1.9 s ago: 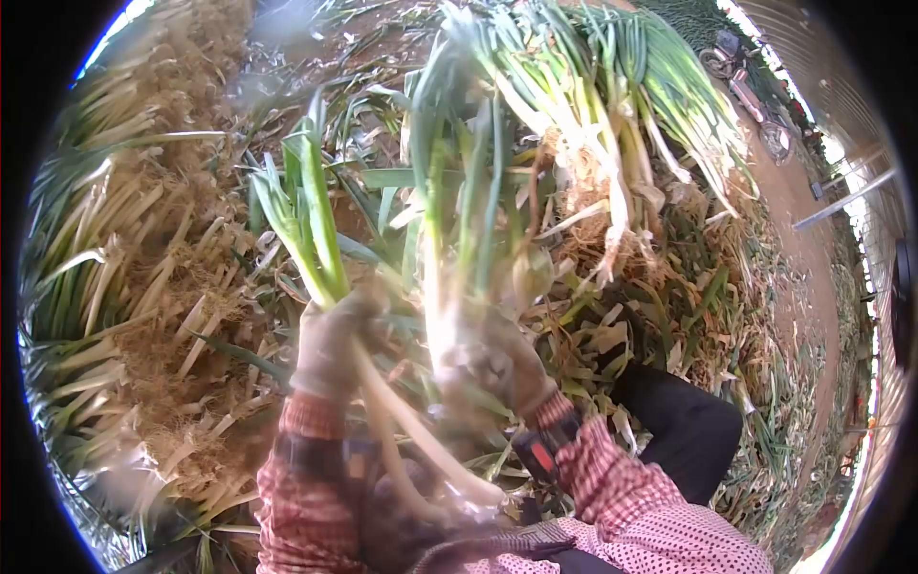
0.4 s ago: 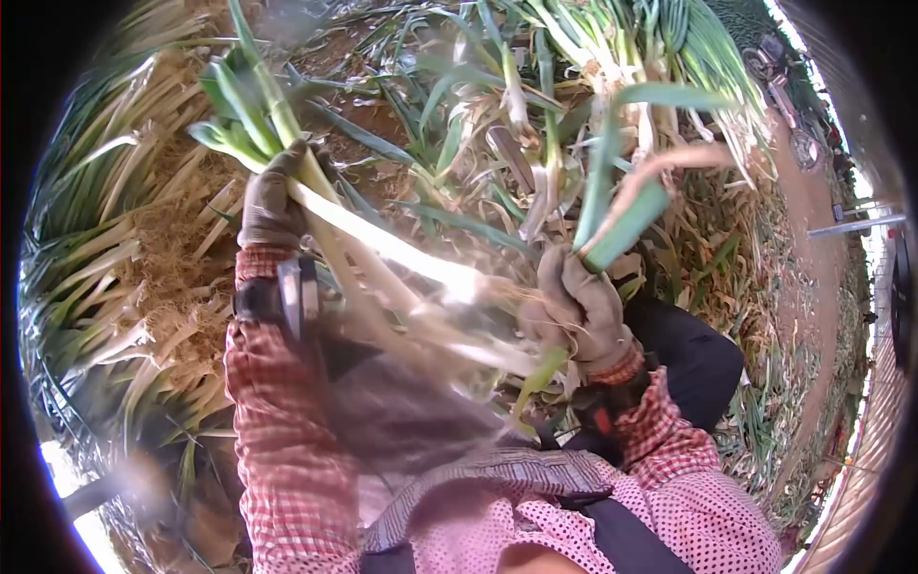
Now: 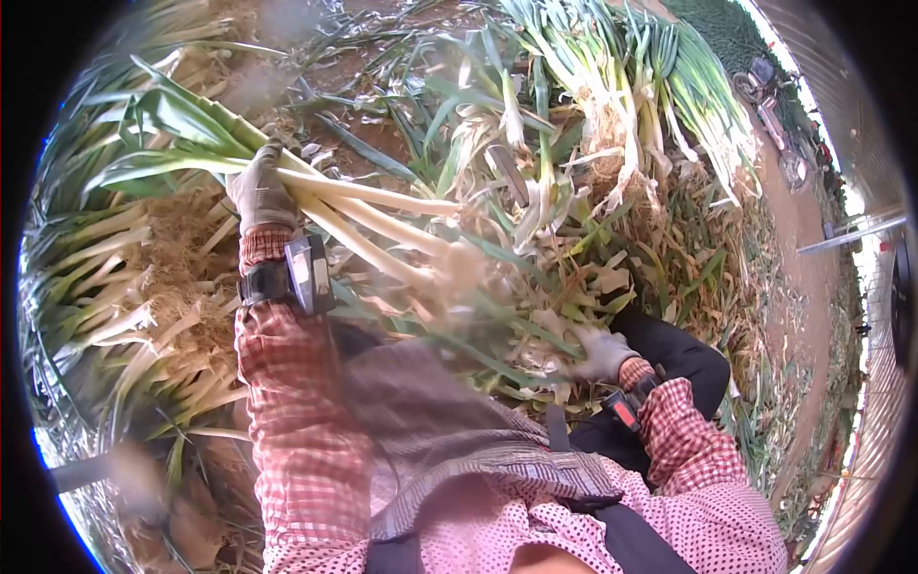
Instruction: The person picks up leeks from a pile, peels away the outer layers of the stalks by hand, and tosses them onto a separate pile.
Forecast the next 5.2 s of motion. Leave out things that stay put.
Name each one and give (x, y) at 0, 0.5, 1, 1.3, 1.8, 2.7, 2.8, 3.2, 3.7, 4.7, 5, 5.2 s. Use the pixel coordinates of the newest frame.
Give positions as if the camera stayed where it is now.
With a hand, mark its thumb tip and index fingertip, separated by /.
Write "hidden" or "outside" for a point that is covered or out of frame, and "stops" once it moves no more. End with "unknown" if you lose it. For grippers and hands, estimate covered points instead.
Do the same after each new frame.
bunch of leeks: (298, 184) (302, 183) (310, 186) (385, 198) (470, 286) hidden hidden hidden hidden hidden hidden hidden
leek: (330, 187) (330, 190) (336, 191) (407, 208) hidden hidden hidden hidden hidden hidden hidden hidden
bunch of leeks: hidden hidden hidden hidden hidden hidden hidden (574, 48) (558, 47) (417, 176) (374, 154) (388, 145)
left hand: (277, 135)/(262, 138) (288, 143)/(285, 147) (299, 145)/(293, 150) (388, 162)/(377, 163) (494, 253)/(489, 237) (203, 126)/(208, 111) (396, 120)/(394, 93) (476, 168)/(469, 162) (480, 153)/(482, 156) (387, 101)/(402, 119) (357, 95)/(362, 118) (389, 100)/(384, 126)
right hand: (560, 358)/(569, 321) (518, 383)/(526, 366) (539, 345)/(533, 349) (509, 300)/(510, 241) (465, 350)/(439, 363) (463, 368)/(465, 348) (477, 327)/(474, 295) (567, 112)/(576, 89) (564, 123)/(569, 116) (596, 284)/(579, 313) (550, 310)/(554, 285) (578, 146)/(584, 128)

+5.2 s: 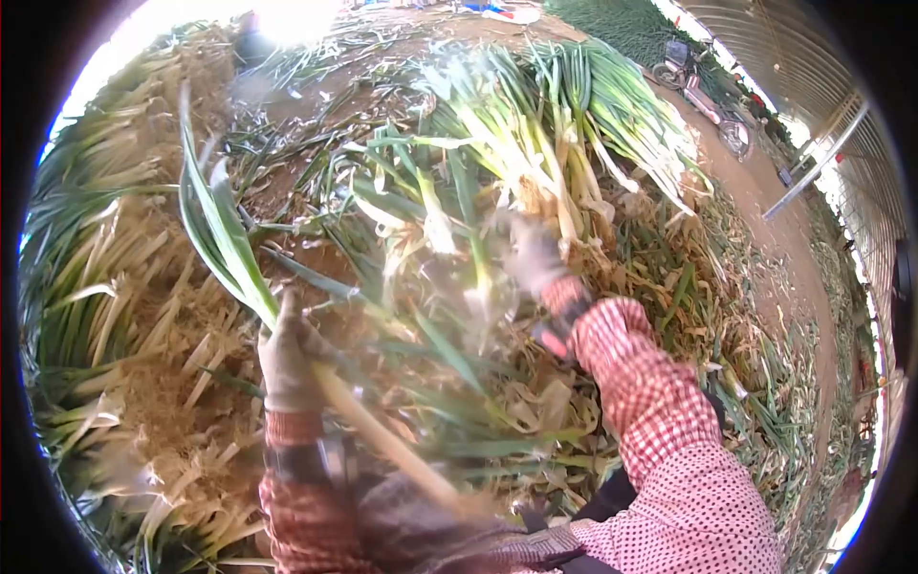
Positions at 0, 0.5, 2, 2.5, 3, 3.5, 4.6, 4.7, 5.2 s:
bunch of leeks: (298, 352) (339, 298) (296, 377) (292, 351) (338, 325) (408, 383) (268, 369) (275, 365) (249, 369)
leek: (495, 151) (451, 203) hidden hidden hidden hidden hidden hidden hidden
leek: hidden hidden hidden (521, 153) (508, 210) (447, 378) hidden hidden hidden
peeled leek leaf: hidden hidden hidden hidden hidden hidden (499, 397) (459, 404) hidden
left hand: (290, 288)/(296, 316) (355, 282)/(359, 294) (283, 314)/(288, 316) (299, 323)/(305, 312) (346, 300)/(348, 301) (373, 312)/(390, 297) (229, 331)/(237, 311) (244, 327)/(250, 313) (205, 332)/(216, 318)
right hand: (505, 246)/(507, 222) (467, 306)/(463, 303) (468, 500)/(447, 478) (546, 223)/(558, 200) (520, 332)/(528, 308) (542, 470)/(548, 458) (508, 486)/(521, 450) (463, 489)/(477, 444) (500, 482)/(507, 427)

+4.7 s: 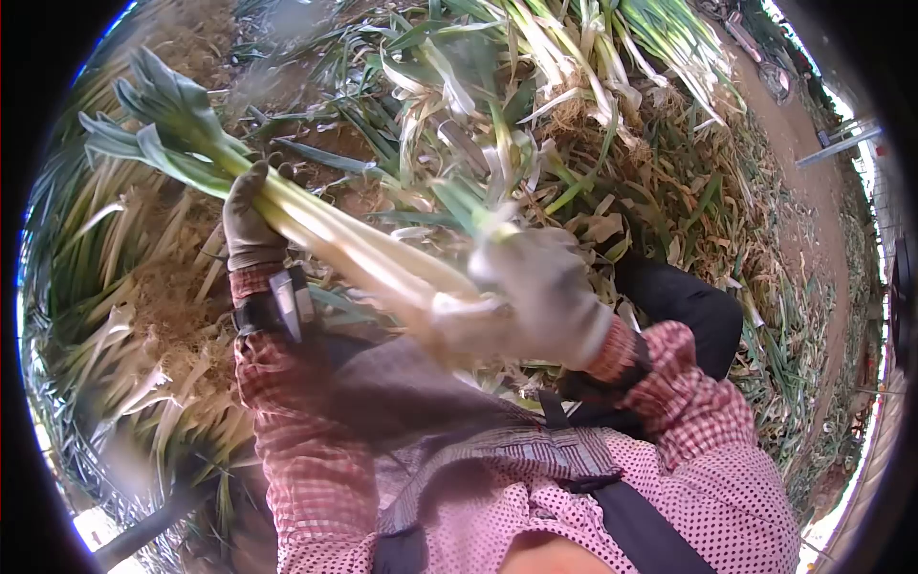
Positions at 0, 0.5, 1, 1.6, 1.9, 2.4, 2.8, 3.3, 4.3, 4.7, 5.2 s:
bunch of leeks: (284, 204) (258, 219) (262, 232) (267, 213) (298, 192) (318, 207) (309, 195) (430, 203) (435, 169) (467, 167) (482, 153)
left hand: (255, 168)/(263, 158) (215, 187)/(228, 173) (217, 196)/(227, 185) (228, 181)/(239, 156) (254, 165)/(265, 159) (296, 168)/(295, 170) (325, 170)/(308, 177) (462, 207)/(436, 193) (467, 189)/(428, 147) (502, 216)/(452, 146) (506, 220)/(490, 180)
right hand: (472, 312)/(491, 264) (514, 330)/(525, 269) (597, 419)/(591, 416) (423, 259)/(410, 243) (651, 230)/(627, 215) (472, 281)/(462, 259) (516, 282)/(516, 220) (440, 337)/(427, 325) (486, 341)/(477, 323) (461, 29)/(464, 20) (383, 112)/(387, 108)

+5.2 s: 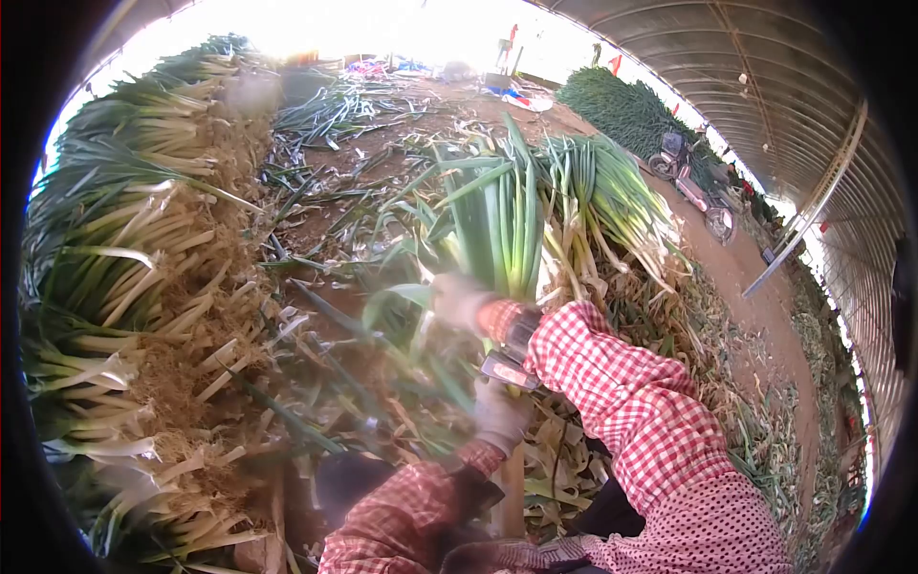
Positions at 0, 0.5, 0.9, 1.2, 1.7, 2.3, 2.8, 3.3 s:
bunch of leeks: (509, 344) (521, 354) (533, 350) (534, 345) (528, 345) (526, 347) (519, 353) (407, 299)
left hand: (523, 393)/(514, 364) (530, 398)/(510, 342) (537, 401)/(518, 346) (540, 398)/(522, 342) (533, 397)/(515, 344) (547, 398)/(530, 351) (538, 392)/(538, 370) (432, 319)/(354, 264)
right hand: (441, 302)/(441, 298) (480, 218)/(476, 211) (563, 220)/(555, 207) (581, 222)/(574, 207) (591, 226)/(584, 212) (633, 183)/(623, 195) (554, 305)/(550, 310) (516, 496)/(502, 477)

